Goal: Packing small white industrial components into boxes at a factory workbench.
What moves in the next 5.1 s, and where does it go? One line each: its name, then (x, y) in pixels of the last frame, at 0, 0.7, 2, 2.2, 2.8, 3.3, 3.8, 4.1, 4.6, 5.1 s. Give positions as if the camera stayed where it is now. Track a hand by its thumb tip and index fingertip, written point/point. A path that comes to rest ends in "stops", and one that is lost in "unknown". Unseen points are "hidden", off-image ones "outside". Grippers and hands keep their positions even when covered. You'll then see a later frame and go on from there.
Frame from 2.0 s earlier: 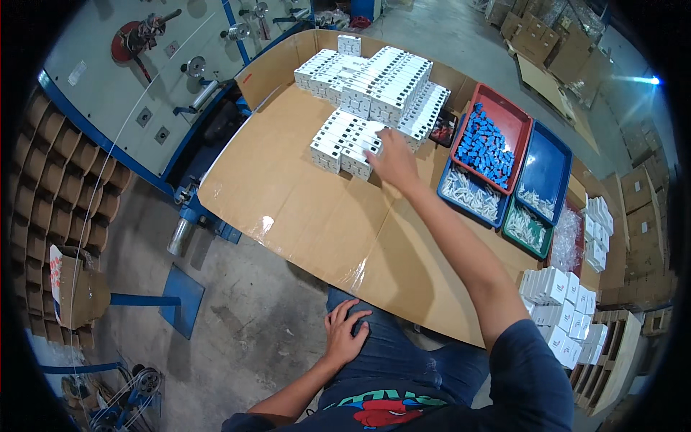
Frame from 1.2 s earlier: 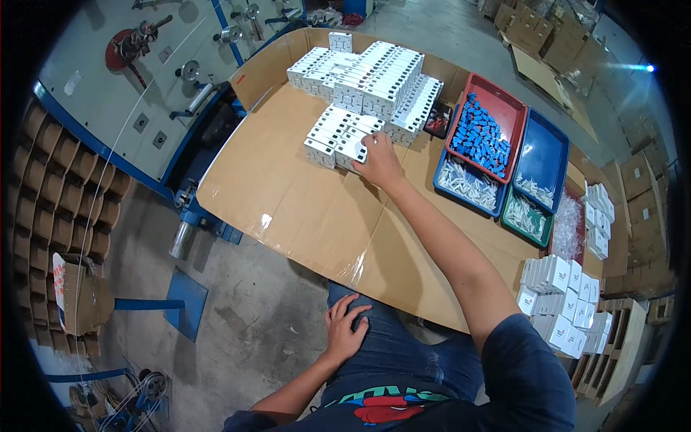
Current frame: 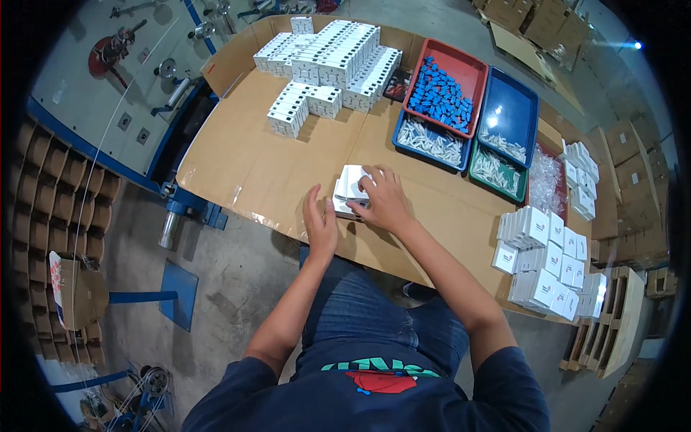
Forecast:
white square plastic box base: (352, 186) (413, 248) (430, 274) (431, 265) (429, 255) (431, 248) (428, 262) (418, 253) (416, 247) (406, 249)
flat white square lid: hidden hidden hidden hidden (445, 252) (443, 254) (464, 254) stops
small clear bag of screws: hidden hidden hidden hidden hidden hidden (428, 260) (418, 252) (422, 248) (437, 236)
small blue connector: hidden hidden hidden hidden hidden hidden (444, 258) (431, 249) (426, 244) (420, 238)
left hand: (329, 202)/(319, 189) (411, 243)/(414, 238) (446, 300)/(439, 247) (446, 283)/(440, 241) (432, 263)/(435, 236) (421, 230)/(433, 237) (416, 243)/(438, 245) (410, 235)/(426, 233) (409, 230)/(423, 226) (399, 234)/(410, 225)
right hand: (354, 205)/(366, 187) (410, 274)/(418, 232) (436, 264)/(424, 254) (440, 256)/(424, 248) (442, 254)/(430, 244) (434, 260)/(452, 238) (455, 266)/(462, 242) (482, 244)/(473, 237) (419, 254)/(424, 247) (414, 241)/(415, 242)

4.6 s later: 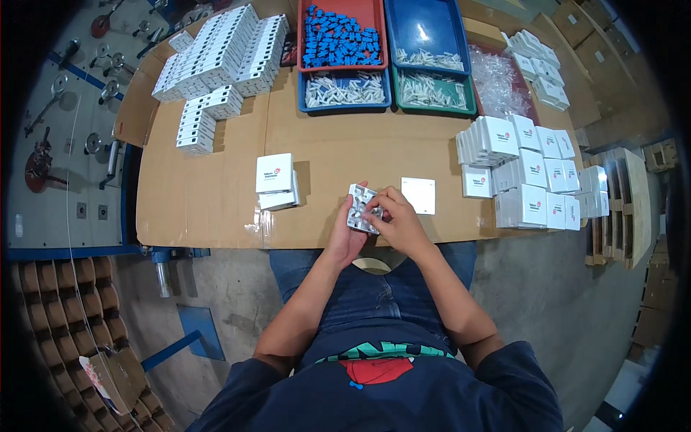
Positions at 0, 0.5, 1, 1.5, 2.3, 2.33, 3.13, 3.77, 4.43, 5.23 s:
white square plastic box base: (364, 208) (350, 216) (356, 212) (358, 254) (363, 262) (363, 262) (367, 270) stops
small clear bag of screws: (368, 208) (378, 190) stops
small blue connector: (372, 201) (362, 199) hidden hidden hidden hidden hidden hidden (368, 250) (362, 247)
left hand: (347, 195)/(365, 182) (334, 206)/(347, 189) (356, 222)/(358, 199) (352, 224)/(373, 231) (357, 236)/(376, 238) (357, 237)/(376, 239) (365, 243)/(378, 240) (353, 232)/(380, 237) (356, 237)/(381, 242) (353, 233)/(392, 246)
right hand: (367, 217)/(371, 206) (356, 204)/(362, 203) (363, 208)/(358, 201) (359, 245)/(354, 223) (365, 257)/(363, 235) (365, 258)/(362, 236) (371, 263)/(366, 242) (367, 256)/(363, 232) (370, 259)/(370, 238) (388, 239)/(381, 224)

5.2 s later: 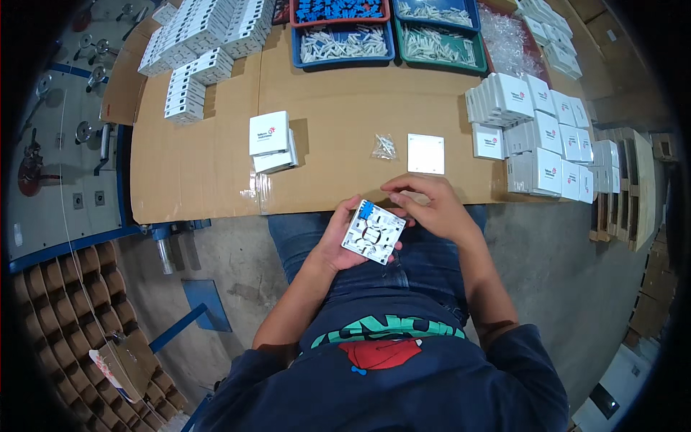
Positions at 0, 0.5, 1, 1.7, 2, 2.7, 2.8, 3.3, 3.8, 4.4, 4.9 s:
white square plastic box base: (374, 231) (371, 231) (357, 255) (335, 216) (342, 217) (337, 219) (337, 220) (341, 223) (333, 216) (333, 167) (341, 163)
small blue connector: (366, 210) (367, 207) (364, 213) (359, 222) (366, 224) (356, 220) (356, 219) (361, 222) (402, 215) hidden hidden
left hand: (357, 194)/(399, 207) (339, 197)/(387, 202) (379, 271)/(366, 218) (287, 188)/(347, 180) (319, 185)/(350, 180) (339, 211)/(340, 192) (339, 214)/(340, 192) (342, 219)/(343, 195) (328, 212)/(337, 187) (344, 172)/(316, 150) (357, 190)/(326, 166)
right hand: (395, 200)/(387, 184) (370, 220)/(371, 198) (358, 233)/(351, 224) (373, 233)/(362, 210) (378, 238)/(359, 213) (372, 241)/(363, 214) (372, 241)/(362, 214) (376, 240)/(366, 217) (407, 202)/(396, 205) (391, 50)/(380, 54) (344, 147)/(341, 135)

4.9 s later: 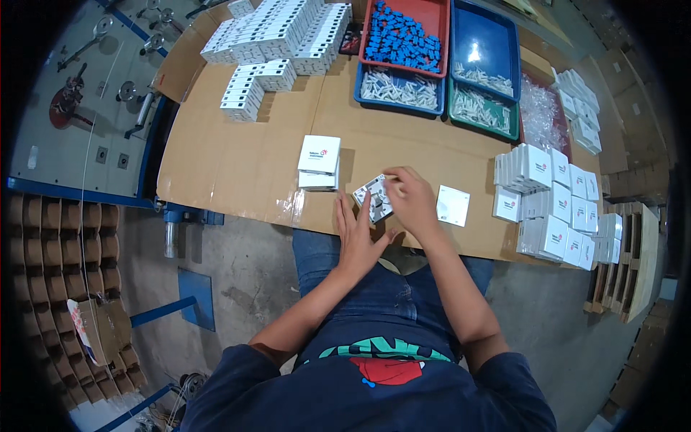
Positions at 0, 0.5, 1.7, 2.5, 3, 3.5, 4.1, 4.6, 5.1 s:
white square plastic box base: (320, 156) (314, 160) (397, 245) (386, 294) (384, 292) (386, 285) (386, 253) (388, 262) (384, 253)
left hand: (385, 225)/(364, 197) (307, 213)/(322, 211) (410, 266)/(387, 206) (402, 314)/(396, 272) (393, 306)/(398, 266) (402, 310)/(394, 262) (392, 265)/(383, 223) (395, 274)/(388, 228) (387, 260)/(388, 236)
right hand: (386, 184)/(385, 172) (314, 176)/(304, 151) (411, 255)/(406, 230) (394, 277)/(386, 280) (393, 275)/(381, 274) (413, 256)/(387, 258) (385, 281)/(390, 228) (395, 290)/(393, 232) (395, 282)/(393, 237)

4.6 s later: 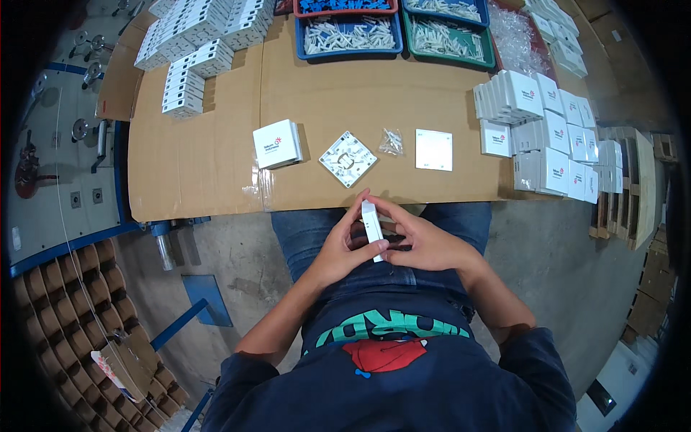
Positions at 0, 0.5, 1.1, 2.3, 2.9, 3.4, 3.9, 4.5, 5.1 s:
white square plastic box base: (373, 229) (365, 221) (369, 225) (376, 208) (364, 220) (360, 230) (360, 226) (354, 183) (346, 179)
flat white square lid: hidden hidden hidden hidden hidden hidden (373, 203) (431, 157) (443, 160)
small clear bag of screws: hidden hidden hidden hidden hidden hidden hidden (362, 179) (389, 156)
left hand: (383, 241)/(365, 191) (370, 227)/(367, 199) (380, 237)/(365, 200) (404, 244)/(374, 172) (394, 257)/(373, 198) (393, 263)/(366, 210) (391, 264)/(355, 208) (310, 164)/(349, 142) (306, 160)/(337, 145)
right hand: (386, 259)/(370, 195) (383, 251)/(369, 203) (388, 252)/(375, 206) (382, 195)/(355, 197) (375, 208)/(350, 206) (367, 217)/(344, 221) (381, 205)/(355, 204) (424, 154)/(433, 143) (381, 190)/(389, 167)

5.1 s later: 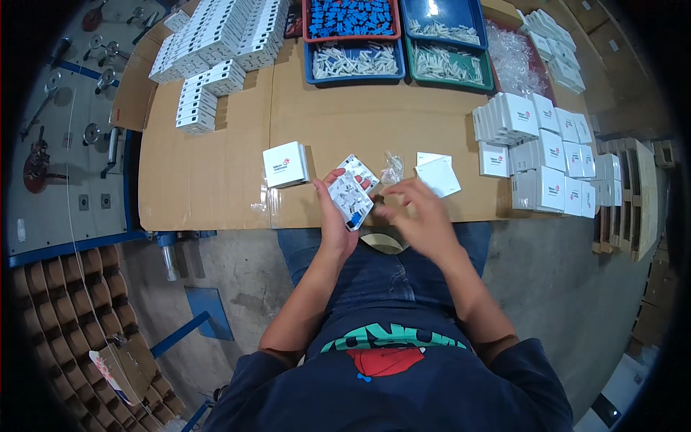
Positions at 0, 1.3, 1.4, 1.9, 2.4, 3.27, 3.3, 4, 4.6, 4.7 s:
white square plastic box base: (350, 200) (333, 206) (333, 202) (397, 177) (410, 167) stops
white square plastic box with logo: (284, 164) (284, 164) (284, 164) (284, 164) (278, 165) (361, 215) (361, 216) (380, 263) (386, 280) (384, 278)
small blue connector: (354, 219) (378, 96) hidden hidden hidden hidden hidden hidden hidden hidden
left hand: (312, 181)/(342, 167) (306, 190)/(332, 176) (297, 189)/(332, 172) (330, 192)/(309, 172) (270, 216)/(272, 208) (367, 217)/(366, 194) (366, 216)/(365, 194) (400, 287)/(390, 232) (399, 297)/(392, 253) (401, 296)/(392, 250)
right hand: (383, 210)/(390, 189) (383, 115)/(377, 111) (387, 77)/(383, 67) (394, 201)/(400, 161) (278, 182)/(263, 163) (375, 242)/(366, 206) (375, 242)/(365, 205) (389, 242)/(378, 239) (392, 261)/(384, 264) (393, 260)/(383, 261)

